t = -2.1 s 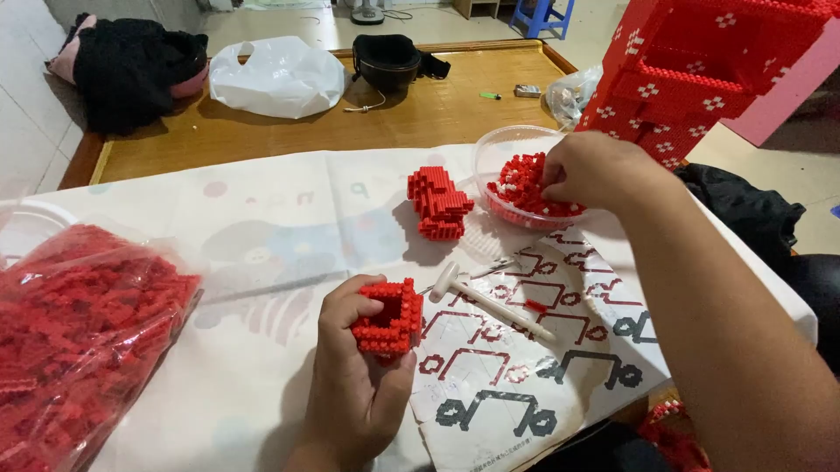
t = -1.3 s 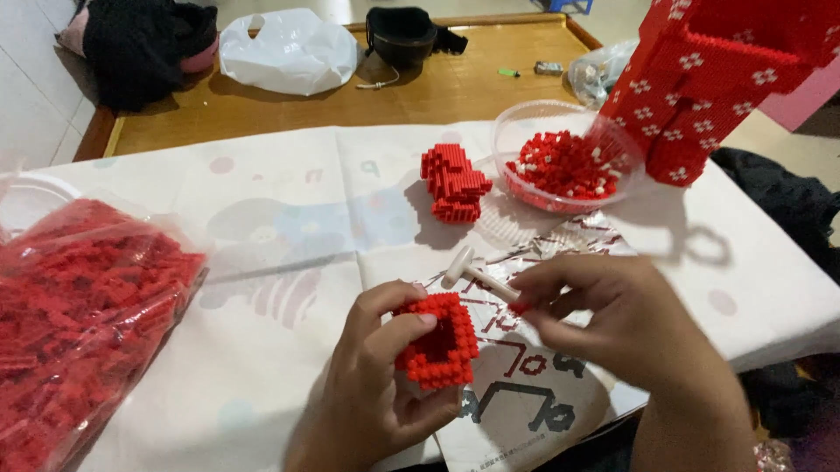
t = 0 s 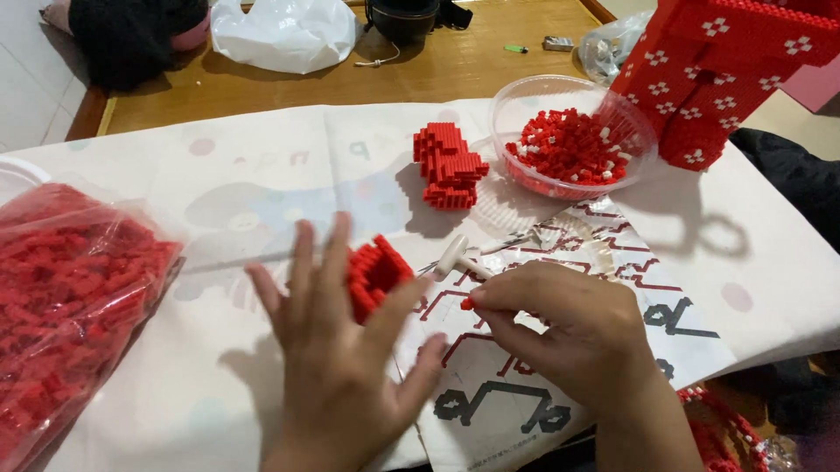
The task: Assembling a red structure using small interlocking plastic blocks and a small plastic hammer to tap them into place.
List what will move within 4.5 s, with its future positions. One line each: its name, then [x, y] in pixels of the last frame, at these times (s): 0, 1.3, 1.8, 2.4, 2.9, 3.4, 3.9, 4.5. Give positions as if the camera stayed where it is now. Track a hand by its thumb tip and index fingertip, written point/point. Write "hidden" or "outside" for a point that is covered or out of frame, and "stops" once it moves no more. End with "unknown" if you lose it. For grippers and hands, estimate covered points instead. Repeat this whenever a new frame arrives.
hollow red block structure: [378, 278] [374, 308] [374, 308] [374, 308] [374, 308] [391, 313] [397, 304] [404, 379]
tiny red block: [467, 304] [467, 347] [466, 327] [465, 350] [478, 349] [534, 263] [531, 264] [498, 279]
left hand: [444, 336]/[425, 280] [455, 356]/[449, 345] [477, 377]/[476, 364] [457, 349]/[444, 345] [463, 348]/[455, 347] [427, 322]/[421, 296] [430, 343]/[387, 272] outside/[369, 303]
right hand: [483, 304]/[479, 302] [476, 345]/[473, 331] [467, 321]/[470, 316] [479, 362]/[474, 354] [482, 346]/[479, 346] [544, 270]/[543, 265] [538, 263]/[533, 258] [500, 285]/[488, 263]

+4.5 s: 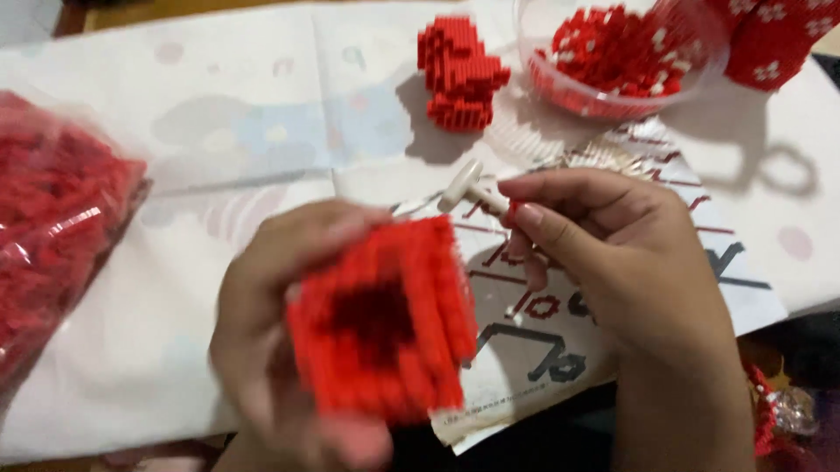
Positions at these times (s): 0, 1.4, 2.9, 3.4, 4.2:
hollow red block structure: [383, 321] [419, 251] [460, 332] stops
tiny red block: [512, 210] [491, 270] [517, 333] [517, 329] [513, 326]
left hand: [377, 463]/[342, 224] [406, 301]/[396, 200] [462, 396]/[470, 273] [488, 388]/[472, 273] [480, 386]/[472, 276]
right hand: [515, 217]/[501, 190] [500, 282]/[493, 271] [521, 355]/[519, 313] [520, 350]/[518, 309] [516, 338]/[516, 304]

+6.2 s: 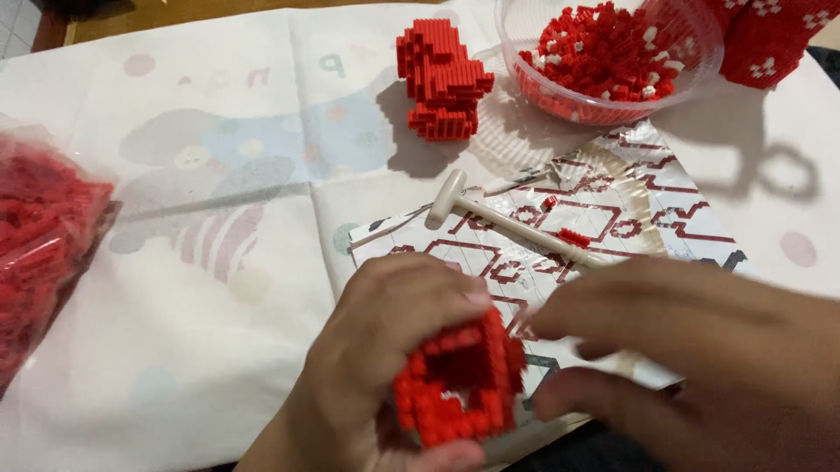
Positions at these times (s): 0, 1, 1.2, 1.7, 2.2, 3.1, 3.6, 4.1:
hollow red block structure: [458, 376] [358, 317] [387, 334] [407, 334] stops
small white plastic hammer: [505, 223] [496, 217] [524, 228] [534, 230] [637, 305] [584, 291] [604, 282] [599, 298]
left hand: [477, 451]/[473, 301] [380, 386]/[392, 253] [432, 415]/[419, 244] [455, 394]/[437, 262] [458, 389]/[434, 262] [452, 396]/[434, 267] stops
right hand: [542, 394]/[543, 285] [556, 265]/[593, 275] [586, 259]/[598, 225] [602, 246]/[605, 254] [697, 315]/[650, 285] [723, 318]/[691, 312] [729, 315]/[703, 308] [705, 324]/[653, 315]

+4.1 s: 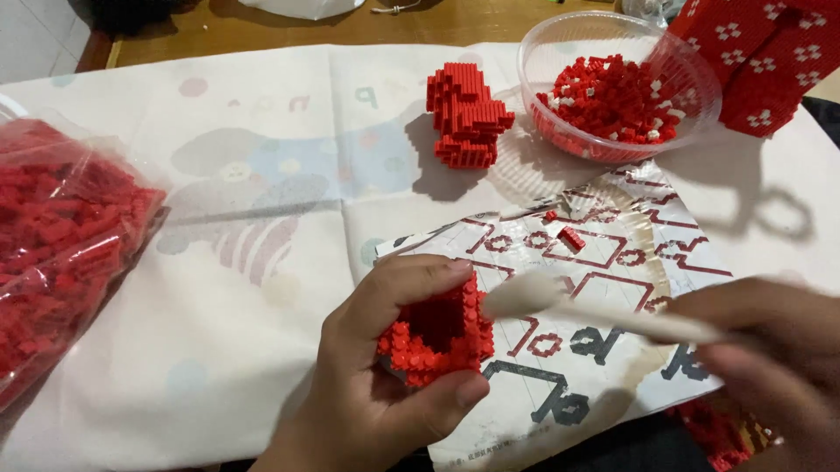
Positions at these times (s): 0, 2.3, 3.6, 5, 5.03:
hollow red block structure: [437, 332] [434, 341] [436, 323] [415, 359] [413, 360]
small white plastic hammer: [604, 315] [622, 276] [793, 182] outside [808, 207]
left hand: [476, 383]/[462, 273] [420, 362]/[462, 278] [425, 344]/[458, 272] [402, 392]/[445, 290] [400, 394]/[445, 290]
right hand: [704, 346]/[654, 336] [737, 376]/[752, 369] [769, 349]/[750, 389] outside outside/[698, 468]

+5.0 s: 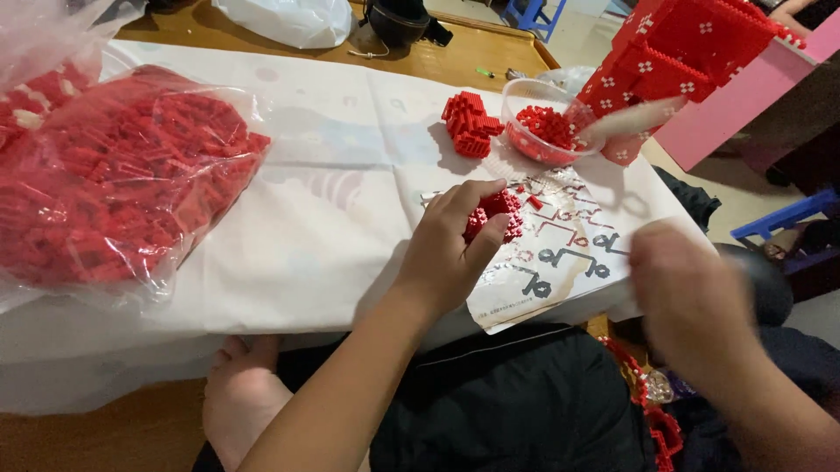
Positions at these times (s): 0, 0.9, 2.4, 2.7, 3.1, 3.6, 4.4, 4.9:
hollow red block structure: [493, 216] [495, 214] [496, 217] [497, 214] [497, 211] [501, 206] [476, 211] [487, 198]
small white plastic hammer: [643, 151] [663, 149] [599, 220] [538, 205] [518, 192] stops
left hand: [501, 217]/[503, 189] [501, 216]/[505, 187] [503, 219]/[505, 187] [506, 217]/[506, 188] [504, 210]/[503, 188] [507, 208]/[498, 186] [488, 209]/[466, 171] [490, 192]/[473, 164]
right hand: [639, 269]/[611, 280] [650, 246]/[624, 276] [624, 265]/[603, 289] [568, 243]/[565, 259] [566, 199]/[555, 205] [505, 250]/[502, 207] [492, 212]/[504, 208] [484, 258]/[499, 166]

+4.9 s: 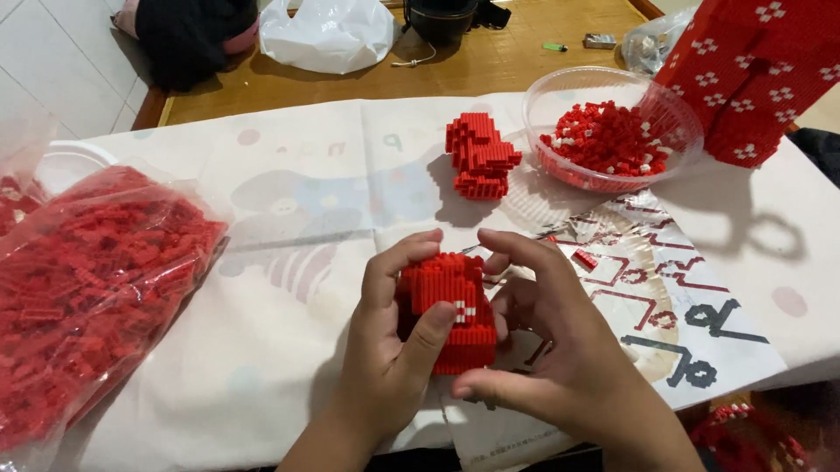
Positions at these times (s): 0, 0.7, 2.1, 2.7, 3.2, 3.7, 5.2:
hollow red block structure: [446, 312] [447, 368] [462, 365] [406, 260] [417, 262] [418, 265] [412, 257]
left hand: [442, 309]/[431, 252] [399, 352]/[419, 313] [498, 436]/[424, 326] [432, 293]/[374, 227] [446, 300]/[384, 230] [448, 303]/[384, 236] [441, 288]/[368, 226]
right hand: [453, 398]/[480, 244] [425, 437]/[449, 316] [452, 382]/[469, 287] [546, 314]/[558, 293] [481, 363]/[479, 360] [494, 355]/[485, 342] unknown

